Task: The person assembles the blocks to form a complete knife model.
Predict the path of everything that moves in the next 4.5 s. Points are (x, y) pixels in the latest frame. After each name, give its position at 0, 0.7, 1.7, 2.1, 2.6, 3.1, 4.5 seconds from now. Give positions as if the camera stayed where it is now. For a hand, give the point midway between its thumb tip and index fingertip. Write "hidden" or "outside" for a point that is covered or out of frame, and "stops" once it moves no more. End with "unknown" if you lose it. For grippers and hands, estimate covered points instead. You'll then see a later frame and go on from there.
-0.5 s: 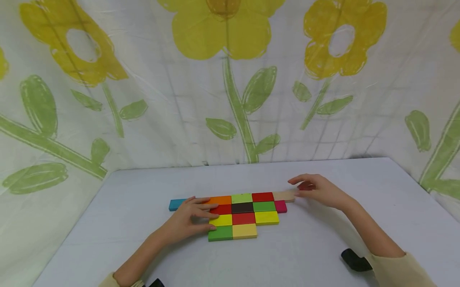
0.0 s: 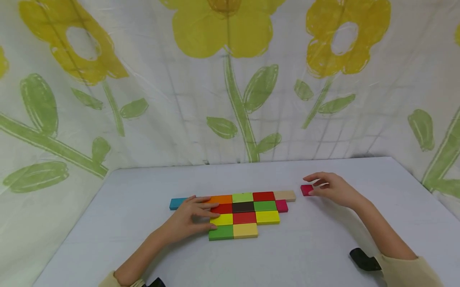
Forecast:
small magenta square block: (307, 190) (307, 193) (300, 194) (282, 206) (267, 220) (264, 231) (263, 229)
right hand: (304, 187) (306, 195) (301, 196) (282, 207) (268, 222) (265, 232) (262, 232)

